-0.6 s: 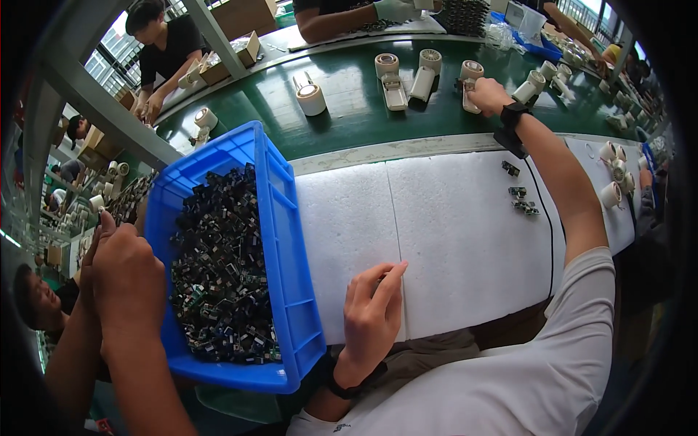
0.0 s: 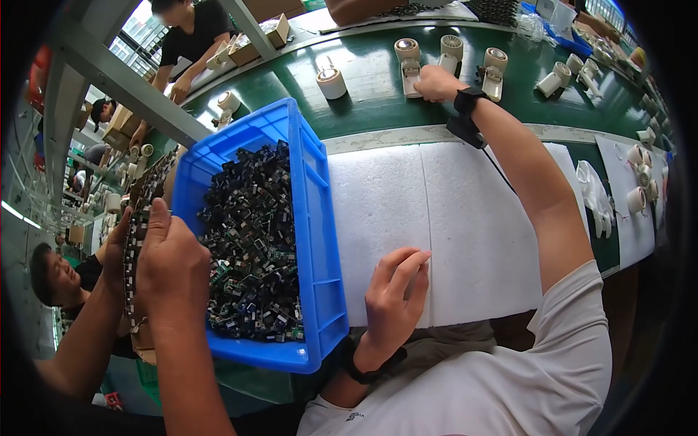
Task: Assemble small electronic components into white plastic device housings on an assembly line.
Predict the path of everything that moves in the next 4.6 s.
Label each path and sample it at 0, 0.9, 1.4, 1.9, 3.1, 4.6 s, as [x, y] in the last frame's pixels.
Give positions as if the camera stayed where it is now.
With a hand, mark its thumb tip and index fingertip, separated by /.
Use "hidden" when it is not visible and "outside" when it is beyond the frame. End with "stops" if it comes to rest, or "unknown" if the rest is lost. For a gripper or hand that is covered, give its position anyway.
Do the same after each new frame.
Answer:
white handheld fan housing: [409, 63] [498, 262] [486, 267] stops
small green circuit board: hidden hidden hidden [457, 322] [446, 280] [461, 288]
left hand: [425, 266]/[427, 251] [432, 290]/[437, 271] [476, 344]/[484, 330] [464, 331]/[462, 311] [450, 294]/[447, 265] [447, 294]/[462, 273]
right hand: [413, 90]/[426, 95] [515, 308]/[521, 300] [480, 306]/[478, 290] [467, 285]/[473, 272] [468, 295]/[469, 285] [474, 294]/[472, 284]

